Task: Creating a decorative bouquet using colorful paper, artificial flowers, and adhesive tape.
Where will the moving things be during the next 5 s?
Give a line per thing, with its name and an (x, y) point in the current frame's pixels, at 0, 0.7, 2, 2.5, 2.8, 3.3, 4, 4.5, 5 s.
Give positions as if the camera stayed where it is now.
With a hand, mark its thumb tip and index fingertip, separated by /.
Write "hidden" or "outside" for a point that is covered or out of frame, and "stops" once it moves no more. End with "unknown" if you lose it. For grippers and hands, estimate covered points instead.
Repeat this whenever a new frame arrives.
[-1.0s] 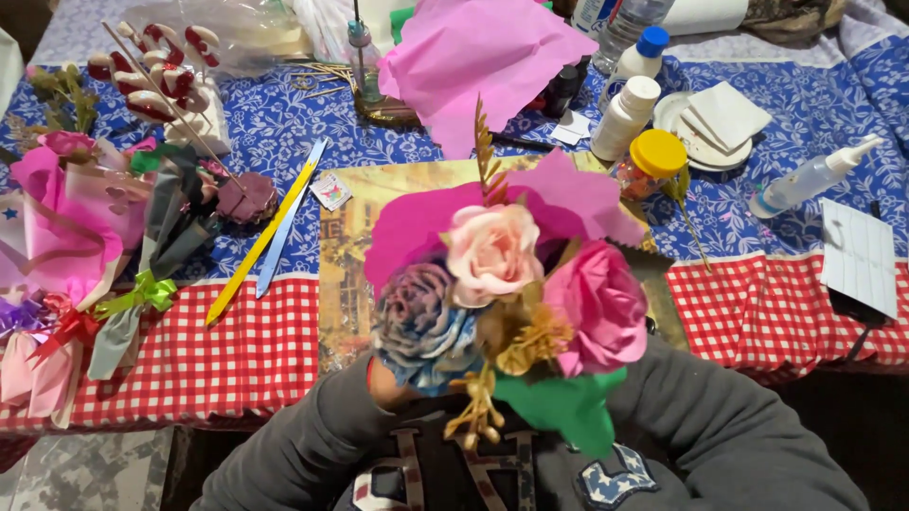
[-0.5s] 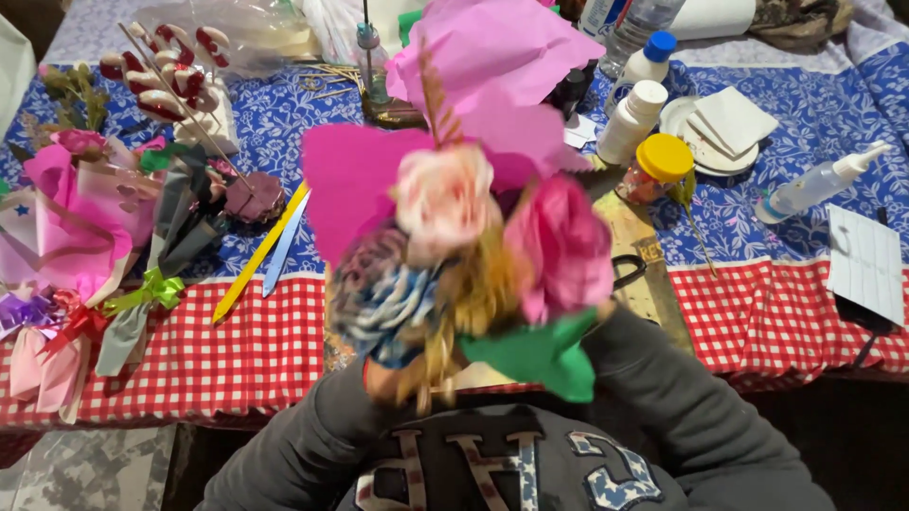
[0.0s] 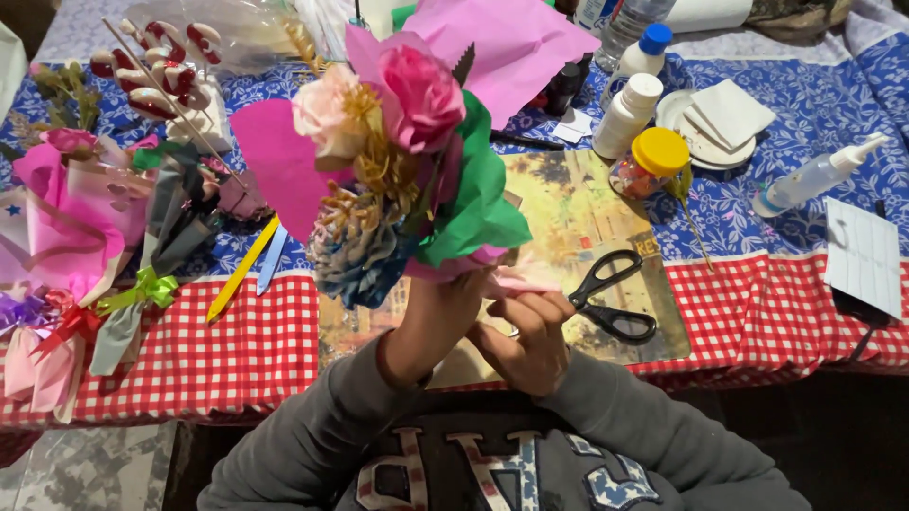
paper-wrapped artificial flower bouquet: (398, 177) (403, 182) (441, 288) (449, 283) (454, 250) (478, 264) (506, 270) (444, 199) (433, 166)
left hand: (491, 256)/(499, 249) (491, 251)/(514, 252) (458, 311)/(456, 284) (406, 285)/(419, 300) (474, 338)/(488, 308) (454, 320)/(464, 306) (472, 348)/(488, 309) (496, 315)/(504, 283) (514, 278)/(511, 277)
right hand: (470, 332)/(474, 326) (478, 324)/(482, 326) (546, 299)/(555, 291) (540, 290)/(551, 280) (528, 294)/(523, 283) (502, 295)/(485, 233) (518, 269)/(527, 222) (526, 275)/(547, 240) (487, 289)/(510, 297)

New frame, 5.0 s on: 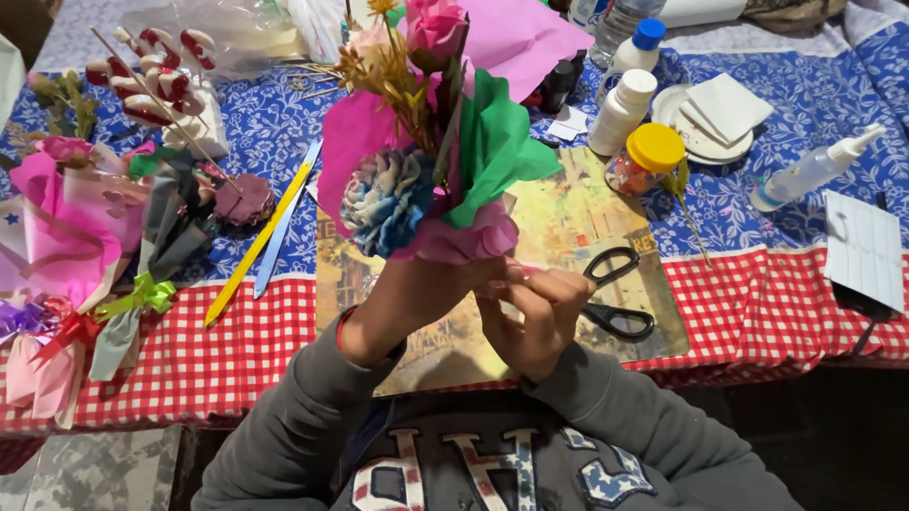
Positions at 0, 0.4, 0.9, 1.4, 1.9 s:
paper-wrapped artificial flower bouquet: (426, 156) (440, 160) (466, 165) (460, 135) (470, 124)
left hand: (509, 267)/(506, 266) (510, 272)/(513, 272) (491, 281)/(488, 273) (488, 280)/(479, 287) (484, 260)/(485, 235)
right hand: (482, 280)/(505, 286) (514, 278)/(522, 270) (493, 271)/(484, 253) (483, 313)/(459, 273) (465, 302)/(473, 306)

